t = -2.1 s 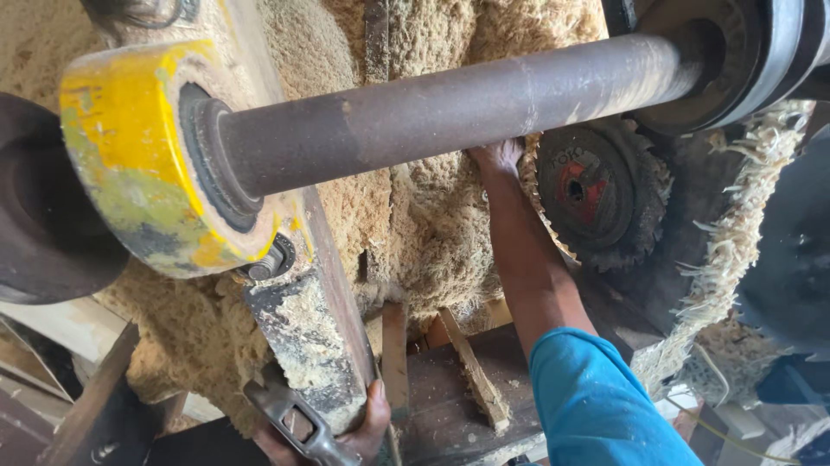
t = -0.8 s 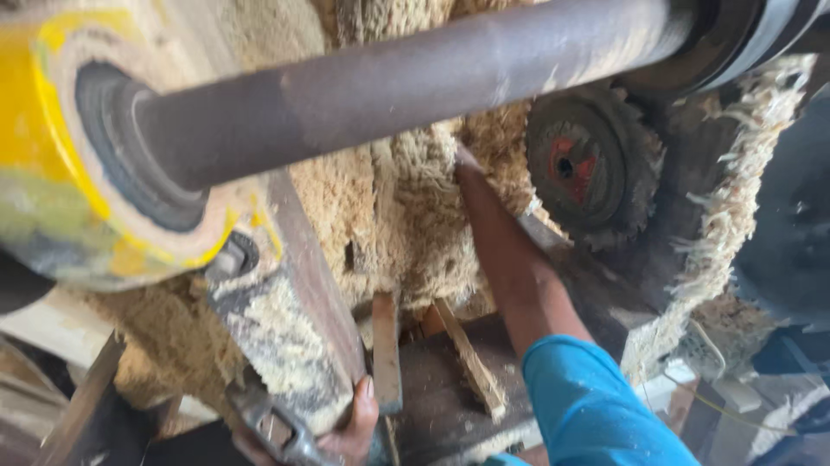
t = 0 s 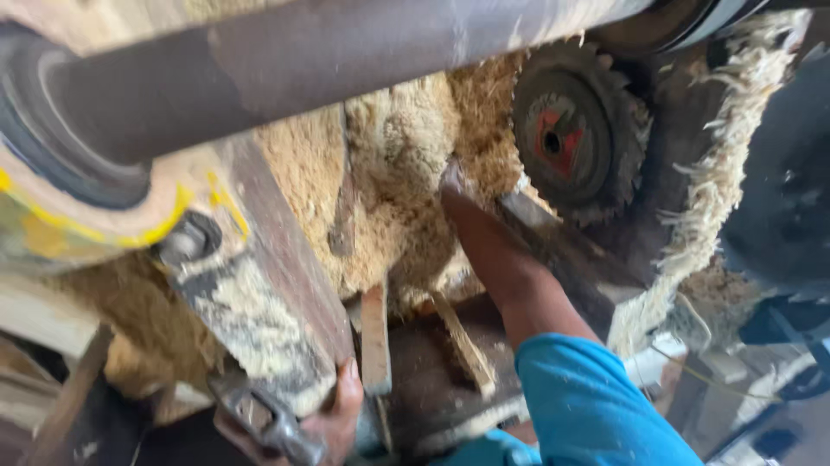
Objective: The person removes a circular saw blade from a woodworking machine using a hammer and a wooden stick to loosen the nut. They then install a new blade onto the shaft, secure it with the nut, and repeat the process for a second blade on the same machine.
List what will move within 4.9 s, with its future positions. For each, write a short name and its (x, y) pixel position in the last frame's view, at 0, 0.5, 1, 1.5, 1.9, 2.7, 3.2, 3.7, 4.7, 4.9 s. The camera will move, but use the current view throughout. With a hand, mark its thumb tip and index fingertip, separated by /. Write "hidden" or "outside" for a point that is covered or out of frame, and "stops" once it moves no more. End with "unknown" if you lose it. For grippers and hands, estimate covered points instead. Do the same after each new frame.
claw hammer: (263, 417) (263, 408) (276, 383) (264, 358) (200, 458) (344, 444) outside stops
small silver circular saw blade: hidden hidden hidden (498, 282) (348, 336) (292, 355) (296, 371) stops
left hand: (351, 364)/(268, 359) (376, 369)/(349, 350) (349, 356)/(246, 361) (311, 339)/(244, 332) (246, 441)/(211, 412) (370, 439)/(351, 424) outside outside outside outside
right hand: (395, 166)/(391, 174) (427, 147)/(437, 144) (431, 137)/(446, 128) (583, 281)/(565, 238) (448, 267)/(442, 226) (431, 252)/(422, 189) (393, 196)/(360, 186) (474, 269)/(457, 228) (541, 165)/(549, 159) (536, 194)/(538, 188)

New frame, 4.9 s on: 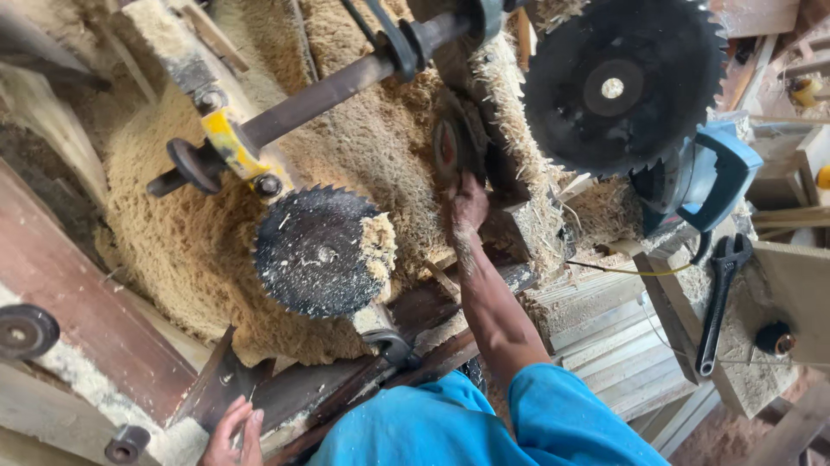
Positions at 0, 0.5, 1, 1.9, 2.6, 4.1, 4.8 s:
claw hammer: (371, 366) (371, 366) (371, 366) (371, 366) (371, 366) (257, 439) (231, 459)
small silver circular saw blade: (324, 252) (324, 252) (324, 252) (324, 252) (327, 260) (373, 368) (365, 357)
grey grinding disc with red label: (447, 144) (347, 310) (92, 311) (169, 176) (206, 177) stops
left hand: (259, 408)/(247, 400) (338, 354)/(322, 366) (97, 307)/(98, 309) (188, 186)/(200, 169) (298, 286)/(303, 279) outside/(227, 459) (175, 439)/(102, 444)
right hand: (455, 172)/(456, 169) (402, 310)/(391, 307) (448, 321)/(452, 320) (508, 316)/(510, 311) (398, 311)/(401, 296) (408, 396)/(390, 379) (389, 294)/(402, 299)

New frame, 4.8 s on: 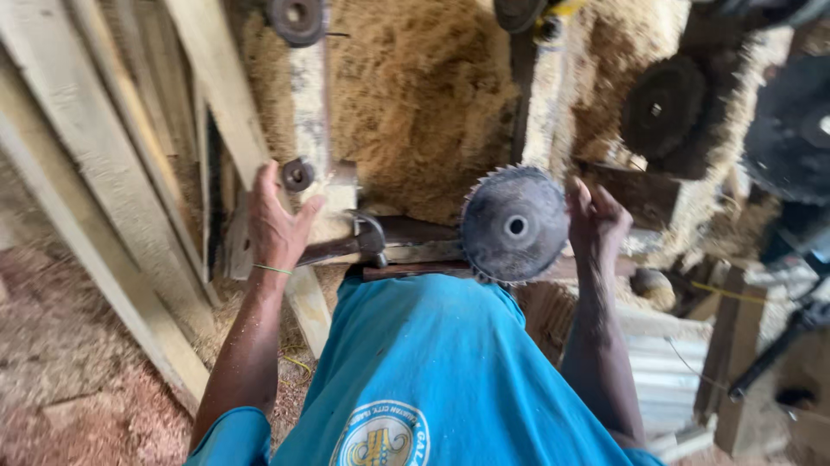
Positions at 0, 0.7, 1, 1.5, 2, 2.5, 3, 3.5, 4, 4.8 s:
grey grinding disc with red label: (516, 9) (516, 9) (516, 9) (516, 9) outside outside outside stops
round metal flange washer: (297, 14) (297, 14) (297, 14) (297, 14) (297, 14) (297, 14) (297, 14) (331, 17) outside hidden
dark metal nut: (297, 175) (310, 190) (314, 190) (316, 188) (317, 186) (319, 184) (319, 184) (319, 184) hidden hidden
left hand: (322, 201)/(270, 164) (324, 192)/(298, 179) (332, 193)/(296, 169) (336, 127)/(309, 106) (543, 63)/outside (514, 31)/outside (341, 61)/outside (350, 42)/outside outside (313, 213)/(326, 181)
right hand: (574, 184)/(574, 197) (526, 332)/(526, 320) (497, 347)/(497, 336) (605, 294)/(610, 284) (550, 143)/(564, 131) (541, 99)/(523, 129) (558, 90)/(537, 105) (561, 95)/(540, 132) (558, 101)/(541, 121) (561, 96)/(541, 124)

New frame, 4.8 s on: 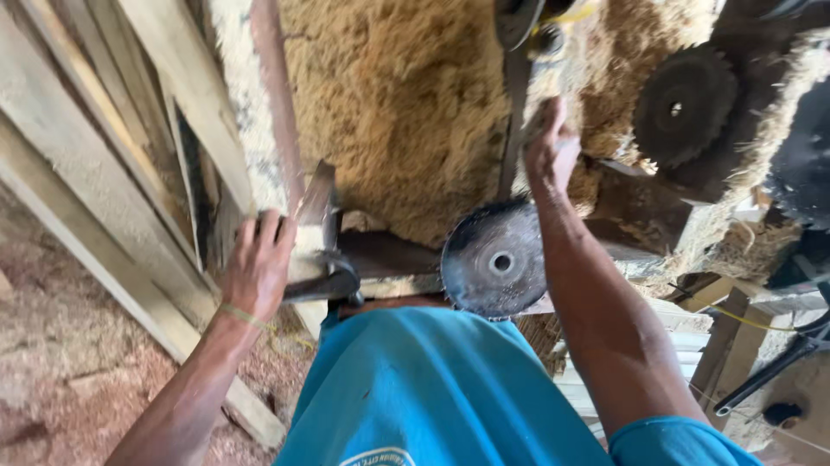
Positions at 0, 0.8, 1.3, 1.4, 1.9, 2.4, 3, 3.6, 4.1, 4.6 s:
small silver circular saw blade: (501, 261) (501, 261) (501, 261) (501, 261) (501, 265) (601, 295) (633, 286) (651, 285) stops
left hand: (278, 250)/(289, 215) outside outside outside/(432, 7) (439, 194)/(438, 168) (451, 219)/(449, 205) outside (485, 185)/(474, 207) (466, 86)/(465, 100) outside
right hand: (561, 100)/(539, 125) (549, 110)/(525, 130) (551, 110)/(529, 130) (551, 110)/(527, 125) (523, 226)/(532, 211) (675, 313)/(653, 314) (667, 315)/(656, 317) (578, 172)/(576, 169) (551, 111)/(541, 134) (547, 112)/(538, 136)

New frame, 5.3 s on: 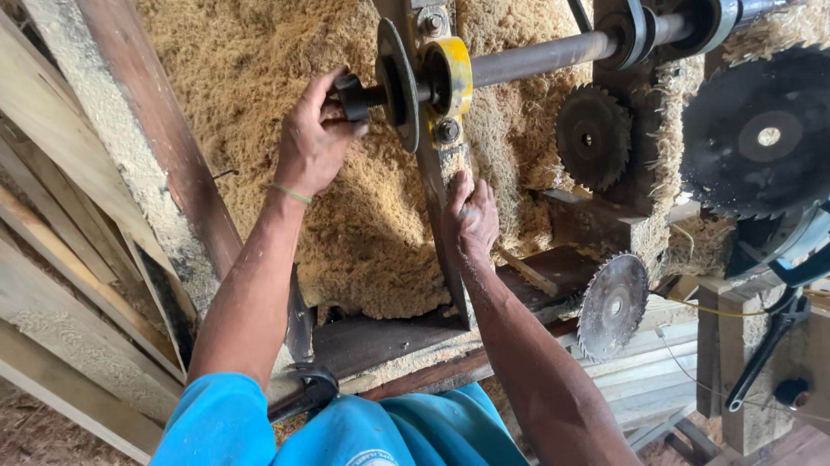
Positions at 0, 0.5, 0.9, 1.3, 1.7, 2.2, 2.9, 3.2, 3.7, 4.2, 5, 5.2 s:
dark metal nut: (350, 100) (353, 101) (356, 98) (355, 98) (362, 99) (363, 98) (366, 98) (365, 96) (368, 98) (370, 100) (380, 103) (380, 103)
left hand: (370, 132)/(342, 75) (356, 96)/(338, 70) (369, 133)/(336, 70) (366, 131)/(347, 89) (367, 133)/(332, 91) (347, 109)/(339, 81) (350, 125)/(365, 152) (373, 113)/(355, 78) (359, 103)/(355, 83) (339, 102)/(357, 112) (326, 77)/(359, 133) (369, 109)/(370, 89)

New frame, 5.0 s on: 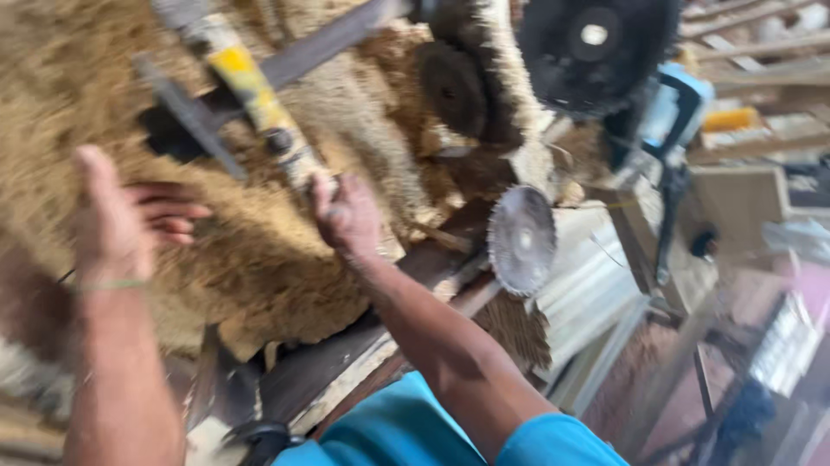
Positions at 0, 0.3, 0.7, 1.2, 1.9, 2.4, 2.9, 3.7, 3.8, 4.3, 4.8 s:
long flat wooden stick: hidden hidden hidden hidden hidden hidden (364, 195) (373, 219) (377, 225) (392, 247) (394, 265)
left hand: (97, 131)/(186, 173) (181, 146)/(176, 124) (382, 309)/(345, 281) (379, 341)/(341, 330) (357, 322)/(340, 322) (367, 318)/(360, 328) (349, 307)/(340, 290) (361, 298)/(372, 284) (367, 304)/(373, 287) (397, 365)/(388, 329) (400, 375)/(397, 345)
right hand: (318, 182)/(333, 176) (307, 178)/(329, 183) (308, 192)/(315, 201) (502, 341)/(475, 346) (353, 144)/(343, 162) (326, 138)/(316, 163) (361, 251)/(347, 246) (693, 303)/(669, 302) (695, 296)/(672, 290) (663, 315)/(651, 301) (639, 316)/(617, 305)

